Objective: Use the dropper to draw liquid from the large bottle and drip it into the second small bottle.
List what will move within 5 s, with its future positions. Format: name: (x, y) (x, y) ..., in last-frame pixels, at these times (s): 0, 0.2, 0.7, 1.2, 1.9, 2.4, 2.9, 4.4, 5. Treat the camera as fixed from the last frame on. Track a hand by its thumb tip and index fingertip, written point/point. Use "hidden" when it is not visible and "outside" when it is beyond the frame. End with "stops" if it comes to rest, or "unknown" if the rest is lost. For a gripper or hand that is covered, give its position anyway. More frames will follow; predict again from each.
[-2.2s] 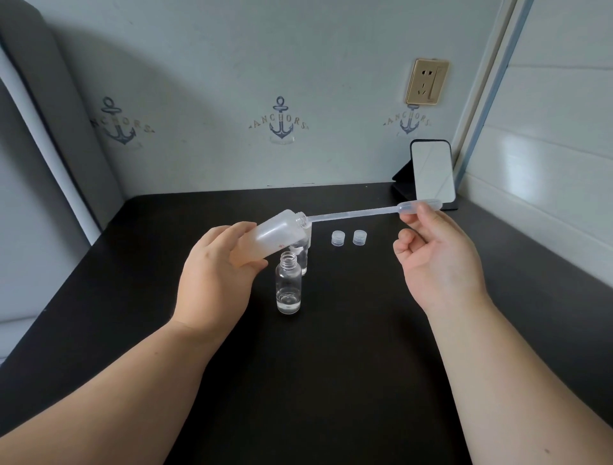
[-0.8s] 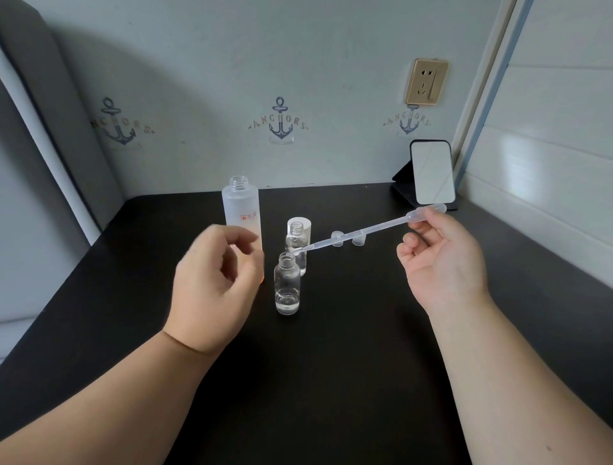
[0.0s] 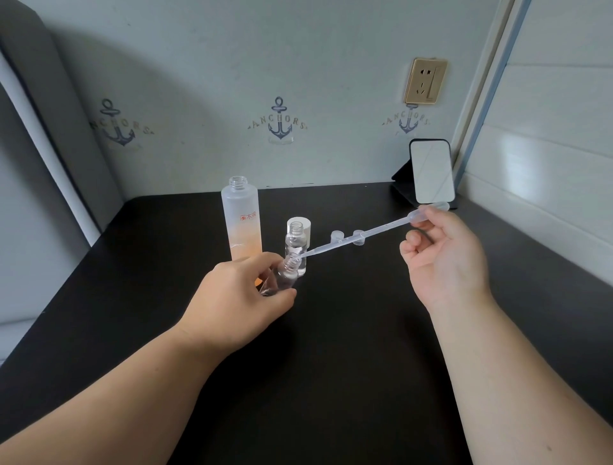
large frosted orange bottle: (243, 231) (243, 231) (243, 231) (243, 231) (243, 231) (243, 231) (248, 231) (279, 249) (274, 245)
translucent plastic dropper: (369, 233) (368, 234) (366, 232) (365, 232) (368, 224) (365, 221) (361, 209) (319, 239) (333, 227)
left hand: (291, 290)/(286, 274) (291, 289)/(287, 271) (292, 289)/(287, 270) (294, 288)/(289, 271) (303, 295)/(281, 287) (235, 236)/(212, 215) (260, 244)/(248, 229) (266, 266)/(264, 232) (265, 264)/(257, 229)
right hand: (419, 212)/(421, 219) (416, 211)/(418, 219) (415, 210)/(416, 214) (411, 211)/(410, 206) (421, 209)/(416, 212) (420, 209)/(414, 211) (418, 206)/(412, 208) (364, 228)/(360, 225) (380, 217)/(377, 214)

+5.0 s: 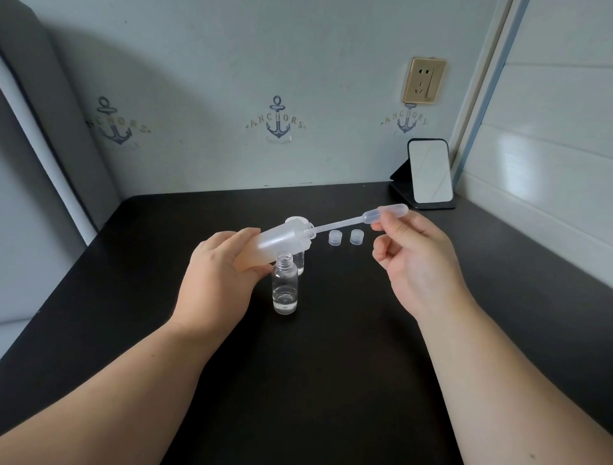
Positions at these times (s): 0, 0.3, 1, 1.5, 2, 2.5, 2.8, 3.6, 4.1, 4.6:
large frosted orange bottle: (272, 244) (266, 241) (246, 226) (237, 229) stops
small clear bottle: (284, 285) (284, 285) (284, 285) (284, 285) (284, 285) (276, 275) (277, 273) (277, 273) (282, 281) (282, 282)
translucent plastic dropper: (330, 226) (347, 217) (367, 210) (363, 227) (364, 229) (365, 230) (365, 232) (363, 232) (362, 224) (356, 223)
left hand: (263, 264)/(255, 229) (261, 259)/(250, 226) (254, 243)/(243, 226) (255, 242)/(228, 221) (268, 258)/(263, 243) (292, 285)/(286, 272) (291, 286)/(288, 266) (293, 285)/(291, 265) (299, 289)/(278, 278) (223, 231)/(210, 219)
right hand: (378, 216)/(375, 213) (400, 211)/(395, 207) (423, 209)/(414, 208) (414, 211)/(411, 213) (411, 212)/(411, 215) (414, 212)/(415, 216) (413, 212)/(415, 216) (412, 211)/(414, 212) (415, 212)/(412, 213) (409, 209)/(405, 212)

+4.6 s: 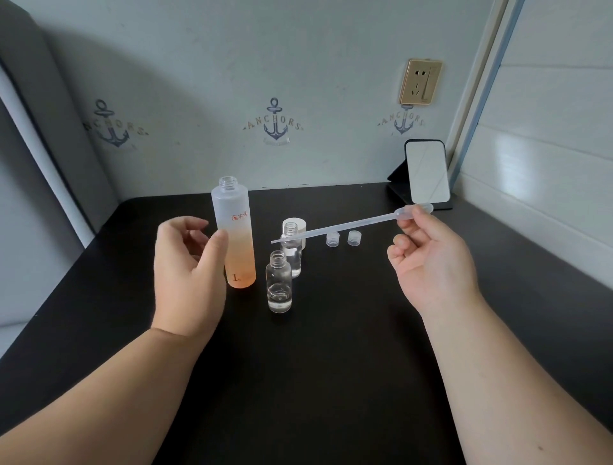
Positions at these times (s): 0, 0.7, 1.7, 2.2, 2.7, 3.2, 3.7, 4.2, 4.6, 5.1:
large frosted orange bottle: (235, 232) (252, 232) (261, 243) (268, 247) (268, 247) (260, 243) (242, 229) (231, 231) stops
translucent plastic dropper: (352, 224) (357, 202) (353, 217) (324, 232) (316, 233) (345, 217) (363, 207) (358, 225) (359, 231) (360, 231)
left hand: (220, 233)/(206, 221) (260, 255)/(255, 232) (254, 263)/(248, 230) (259, 266)/(254, 230) (257, 267)/(254, 230) (253, 261)/(244, 225) (250, 248)/(243, 228) (254, 243)/(228, 226) (246, 259)/(248, 250) (289, 288)/(288, 269)
right hand: (406, 210)/(401, 213) (414, 205)/(405, 205) (403, 210)/(403, 210) (371, 219)/(368, 221) (364, 224)/(360, 220) (399, 210)/(392, 209) (418, 209)/(409, 209) (411, 212)/(406, 215) stops

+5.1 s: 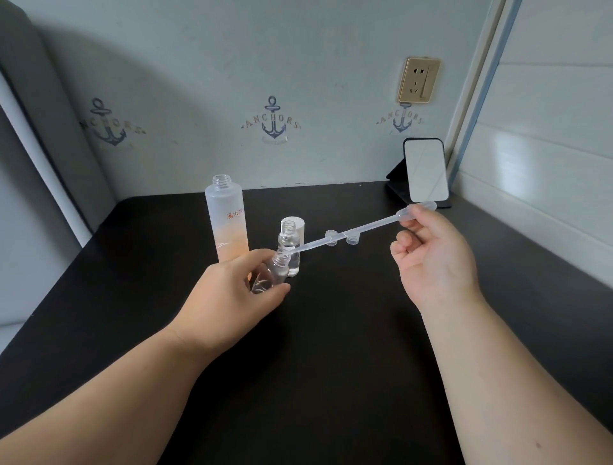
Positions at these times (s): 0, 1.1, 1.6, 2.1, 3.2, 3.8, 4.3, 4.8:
large frosted orange bottle: (229, 229) (229, 229) (229, 229) (229, 229) (251, 233) (262, 243) (269, 246) (267, 245)
translucent plastic dropper: (358, 230) (357, 233) (360, 223) (358, 220) (358, 204) (348, 220) (304, 238) (319, 230)
left hand: (287, 287)/(286, 268) (287, 288)/(290, 260) (294, 290)/(275, 284) (214, 229)/(207, 226) (255, 254)/(250, 227) (251, 265)/(244, 227) (254, 265)/(251, 229) (254, 266)/(249, 228)
right hand: (408, 211)/(407, 216) (403, 209)/(404, 210) (412, 210)/(409, 213) (408, 208)/(406, 210) (413, 203)/(404, 206) (395, 210)/(395, 211) (351, 227)/(345, 225) (369, 219)/(361, 216)

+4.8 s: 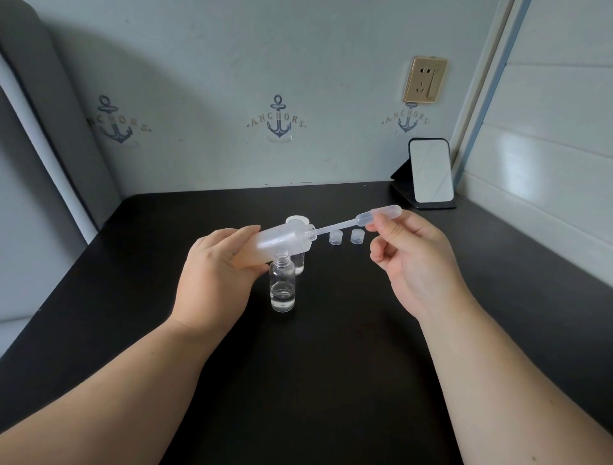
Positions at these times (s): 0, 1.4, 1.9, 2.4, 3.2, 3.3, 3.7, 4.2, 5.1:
large frosted orange bottle: (272, 244) (234, 228) stops
small clear bottle: (283, 282) (283, 282) (282, 281) (274, 272) (273, 272) (274, 272) (274, 272) (279, 279) (281, 282)
translucent plastic dropper: (325, 229) (361, 227) (361, 228) (362, 229) (361, 229) (361, 230) (361, 229) (361, 225) (357, 218)
left hand: (259, 265)/(255, 226) (245, 236)/(220, 214) (291, 268)/(282, 259) (292, 280)/(284, 273) (292, 280)/(284, 270) (291, 281)/(283, 272) (293, 281)/(284, 269) (294, 284)/(277, 284) (254, 242)/(235, 226)
right hand: (376, 218)/(368, 215) (411, 209)/(409, 214) (412, 209)/(409, 214) (412, 211)/(411, 214) (410, 210)/(410, 211) (410, 209)/(411, 210) (409, 210)/(407, 208) (415, 212)/(411, 213) (408, 212)/(403, 212)

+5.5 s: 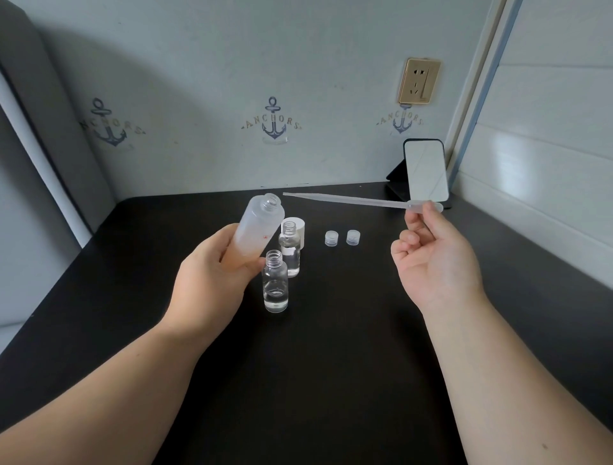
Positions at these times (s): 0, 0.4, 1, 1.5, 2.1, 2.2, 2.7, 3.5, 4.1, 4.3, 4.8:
large frosted orange bottle: (252, 233) (255, 237) (270, 249) (272, 251) (268, 248) (266, 246) (254, 238) (227, 230) stops
translucent plastic dropper: (363, 201) (361, 209) (328, 230) (303, 242) (328, 227) (333, 224) (360, 208) (357, 229) (353, 231) (355, 231) (360, 234)
left hand: (258, 256)/(256, 239) (255, 259)/(257, 240) (258, 267)/(259, 237) (259, 267)/(256, 236) (256, 265)/(250, 233) (256, 265)/(250, 233) (250, 259)/(243, 229) (247, 244)/(225, 227) (268, 258)/(264, 252) (295, 283)/(281, 277) (286, 286)/(283, 265)
right hand: (417, 205)/(410, 206) (414, 208)/(409, 208) (375, 219)/(373, 221) (349, 230)/(343, 228) (379, 216)/(372, 213) (385, 214)/(377, 210) (414, 206)/(405, 207) (409, 212)/(404, 216) (402, 213)/(399, 215) (403, 213)/(402, 215) (409, 212)/(409, 215)

